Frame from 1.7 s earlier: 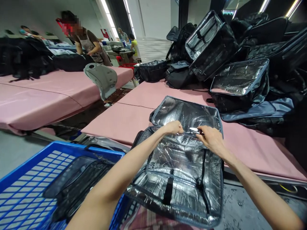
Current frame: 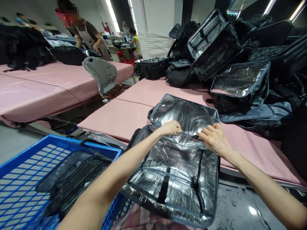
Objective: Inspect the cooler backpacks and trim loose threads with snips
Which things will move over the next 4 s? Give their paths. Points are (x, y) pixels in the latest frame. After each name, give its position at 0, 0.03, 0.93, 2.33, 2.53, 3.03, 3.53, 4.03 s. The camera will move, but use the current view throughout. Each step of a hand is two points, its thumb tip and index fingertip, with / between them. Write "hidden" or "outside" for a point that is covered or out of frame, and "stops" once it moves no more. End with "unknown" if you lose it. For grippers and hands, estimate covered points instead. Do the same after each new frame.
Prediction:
small black thread snips: (197, 136) (198, 136) (198, 137) (189, 144) (189, 145) (193, 148) (190, 147) (193, 148)
left hand: (180, 131)/(178, 134) (180, 131)/(178, 134) (179, 131)/(178, 133) (170, 147)/(174, 145) (171, 145)/(176, 144) (182, 145)/(179, 147) (182, 145)/(182, 147) (183, 145)/(182, 148)
right hand: (202, 133)/(200, 136) (203, 133)/(200, 135) (202, 135)/(200, 136) (190, 145)/(189, 143) (191, 146)/(189, 145) (196, 152)/(193, 148) (194, 149)/(192, 146) (197, 150)/(194, 147)

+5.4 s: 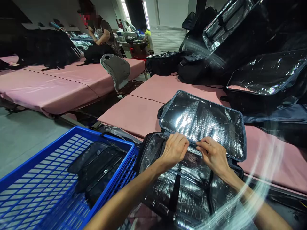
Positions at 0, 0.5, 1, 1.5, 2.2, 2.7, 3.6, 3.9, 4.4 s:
small black thread snips: (195, 145) (203, 145) (215, 141) (209, 141) (206, 140) (204, 138) (210, 143) (210, 143) (213, 144)
left hand: (187, 143)/(187, 146) (191, 142)/(191, 140) (196, 137)/(196, 140) stops
right hand: (199, 146)/(196, 145) (212, 148)/(205, 147) (211, 143)/(210, 142) (212, 141)/(212, 138) (213, 143)/(209, 140) (207, 139)/(208, 138) (218, 142)/(215, 143) (220, 144)/(215, 141) (221, 144)/(215, 142)

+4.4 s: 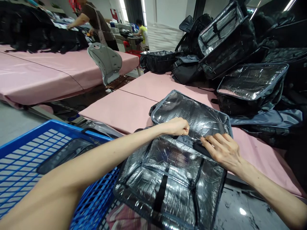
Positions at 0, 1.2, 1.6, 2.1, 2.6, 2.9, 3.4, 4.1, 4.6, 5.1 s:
black cooler backpack with silver lining: (176, 160) (178, 159) (176, 154) (172, 151) (172, 151) (171, 151) (172, 151) (171, 149) (167, 148) (169, 155)
small black thread snips: (200, 141) (199, 141) (201, 138) (174, 126) (169, 126) (169, 127) (170, 127) (180, 128) (175, 126) (179, 120)
left hand: (184, 132)/(184, 137) (175, 122)/(177, 125) (166, 125)/(165, 125) (164, 122)/(163, 125) (163, 122)/(162, 124) (162, 122)/(162, 125) (163, 122)/(162, 125) (154, 112)/(153, 120) (160, 122)/(158, 127) (164, 134)/(159, 140)
right hand: (207, 141)/(202, 139) (201, 141)/(197, 142) (198, 139)/(198, 142) (179, 127)/(178, 125) (174, 129)/(171, 127) (175, 127)/(173, 127) (176, 127)/(176, 128) (178, 129)/(177, 130) (169, 128)/(171, 126) (168, 122)/(172, 128)

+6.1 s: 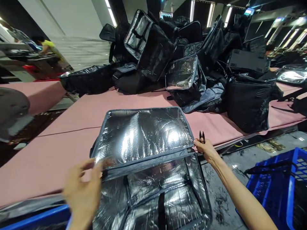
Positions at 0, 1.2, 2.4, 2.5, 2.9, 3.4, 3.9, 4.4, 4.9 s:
black cooler backpack with silver lining: (150, 167) (153, 165) (156, 159) (156, 159) (156, 159) (156, 159) (159, 156) (148, 164) (147, 162)
small black thread snips: (202, 138) (209, 147) (208, 145) (205, 143) (199, 141) (197, 144) (203, 139) (194, 143) (187, 146)
left hand: (108, 162)/(108, 159) (192, 144)/(192, 149) (196, 121)/(196, 125) (200, 120)/(200, 124) (206, 125)/(207, 128) (206, 133)/(207, 136) (195, 130)/(188, 134) (182, 137)/(179, 144) (182, 136)/(177, 142)
right hand: (193, 140)/(195, 145) (205, 150)/(205, 144) (208, 146)/(206, 143) (206, 143)/(203, 141) (200, 141)/(197, 140) (196, 143)/(193, 143) (198, 139)/(195, 139) (186, 144)/(184, 145) (185, 147)/(183, 143)

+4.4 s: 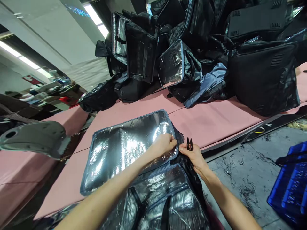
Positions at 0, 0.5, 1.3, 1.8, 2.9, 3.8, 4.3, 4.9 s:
black cooler backpack with silver lining: (143, 174) (141, 172) (140, 181) stops
small black thread snips: (189, 144) (183, 149) (173, 156) (178, 153) (175, 155) stops
left hand: (174, 141)/(172, 149) (172, 140)/(167, 148) (165, 149)/(156, 161) (165, 154)/(164, 162) (166, 153)/(163, 159) stops
right hand: (179, 149)/(179, 149) (180, 151)/(178, 147) (173, 158)/(170, 155) (175, 156)/(175, 150) (179, 156)/(178, 152) (181, 153)/(179, 153) (176, 155)/(172, 153) (176, 155)/(173, 154)

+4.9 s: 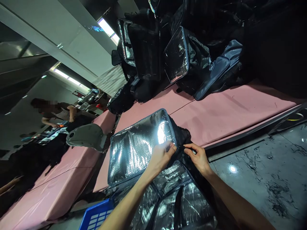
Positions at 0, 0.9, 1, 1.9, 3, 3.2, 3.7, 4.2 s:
black cooler backpack with silver lining: (156, 172) (156, 172) (156, 172) (156, 172) (154, 173) (153, 173) (148, 174) (146, 176)
small black thread snips: (186, 149) (186, 148) (186, 148) (186, 149) (182, 145) (193, 135) (187, 141) (194, 136)
left hand: (175, 146)/(174, 152) (175, 147)/(174, 152) (175, 147)/(174, 152) (176, 147)/(173, 152) (176, 147)/(174, 152) (175, 147)/(174, 152) (175, 160)/(179, 153) (175, 165)/(179, 157)
right hand: (185, 148)/(182, 147) (185, 148)/(182, 148) (185, 148)/(183, 148) (186, 148)/(183, 147) (178, 145)/(176, 145) (186, 138)/(185, 141) (178, 143)/(181, 146) (184, 141)/(186, 144)

